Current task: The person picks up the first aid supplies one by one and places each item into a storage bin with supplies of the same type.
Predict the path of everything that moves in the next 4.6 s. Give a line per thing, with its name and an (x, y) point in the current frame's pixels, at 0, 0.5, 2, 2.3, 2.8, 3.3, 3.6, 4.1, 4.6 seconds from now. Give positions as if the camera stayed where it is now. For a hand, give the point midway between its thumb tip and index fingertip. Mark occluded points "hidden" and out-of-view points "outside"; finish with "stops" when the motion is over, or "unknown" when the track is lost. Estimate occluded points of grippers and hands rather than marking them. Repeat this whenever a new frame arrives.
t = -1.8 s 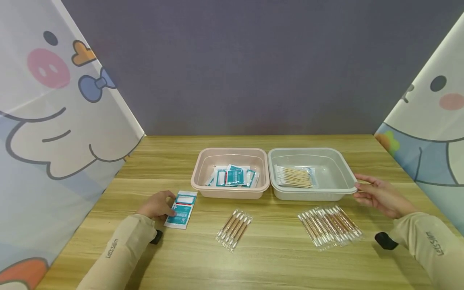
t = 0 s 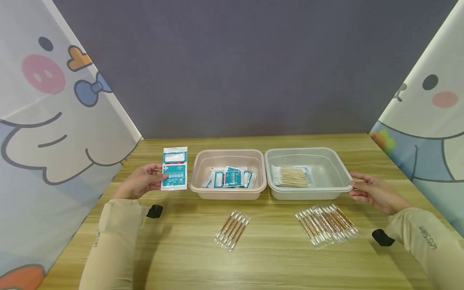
teal and white dressing packet: (175, 168) (185, 164) (227, 156) (228, 161) (227, 164) (228, 178) stops
left hand: (162, 177) (175, 172) (218, 156) (220, 159) (219, 162) (231, 159) (248, 179) (243, 216) (234, 224)

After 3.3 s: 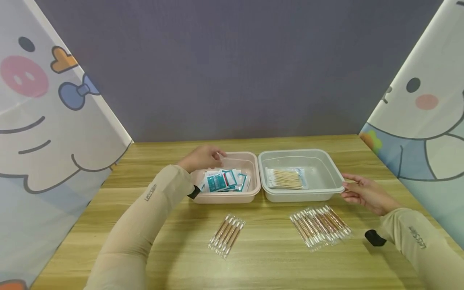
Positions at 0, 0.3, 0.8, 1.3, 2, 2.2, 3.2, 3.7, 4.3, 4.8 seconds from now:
clear pack of brown cotton swabs: (226, 235) (226, 235) (226, 235) (228, 236) (228, 236) (227, 236) (242, 225) (269, 207) (285, 175) (293, 165)
left hand: (224, 162) (242, 183) (237, 221) (228, 228) (225, 237) (224, 236) (243, 229) (268, 210) (286, 175) (294, 165)

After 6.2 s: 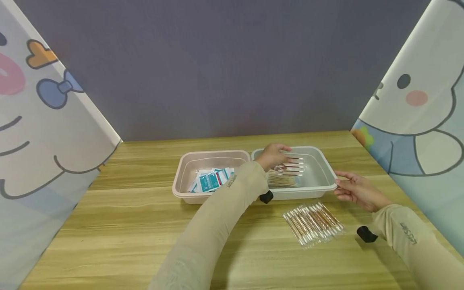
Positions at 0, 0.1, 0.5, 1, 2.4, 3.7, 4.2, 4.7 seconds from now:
clear pack of brown cotton swabs: (289, 165) (288, 166) (284, 178) stops
clear pack of brown cotton swabs: (302, 227) (302, 227) (302, 227) (302, 227) (302, 230) (298, 232) (295, 232) (293, 233)
left hand: (294, 158) (292, 157) (287, 156) (306, 166) (325, 233) (298, 232) (295, 233) (295, 235)

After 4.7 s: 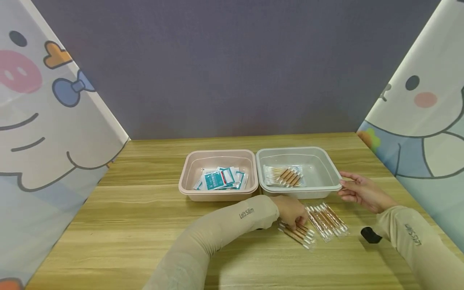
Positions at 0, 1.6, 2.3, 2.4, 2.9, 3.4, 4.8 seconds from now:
clear pack of brown cotton swabs: (297, 232) (320, 189) (309, 169) (307, 166) (305, 157) (294, 156) (288, 174)
left hand: (299, 234) (319, 188) (308, 167) (307, 164) (304, 154) (292, 153) (295, 154)

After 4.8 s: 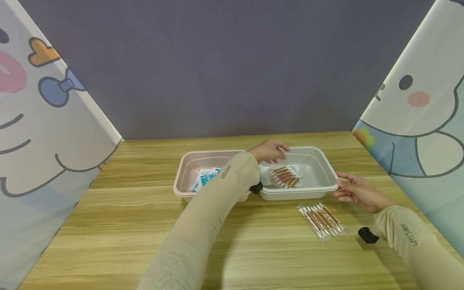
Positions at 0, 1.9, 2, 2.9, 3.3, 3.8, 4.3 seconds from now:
clear pack of brown cotton swabs: (318, 222) (318, 222) (318, 222) (322, 224) (321, 226) (313, 230) (313, 228)
left hand: (291, 155) (358, 234) (360, 234) (330, 220) (331, 225) (323, 236) (312, 236)

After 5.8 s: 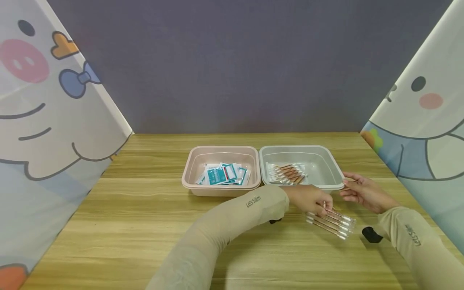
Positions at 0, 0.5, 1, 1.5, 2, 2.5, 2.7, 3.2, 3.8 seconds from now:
clear pack of brown cotton swabs: (331, 222) (333, 206) (325, 183) (313, 168) (308, 163) (305, 155) (305, 152) (303, 145) (298, 151)
left hand: (330, 218) (334, 200) (324, 178) (312, 163) (307, 159) (304, 150) (304, 147) (300, 145) (296, 147)

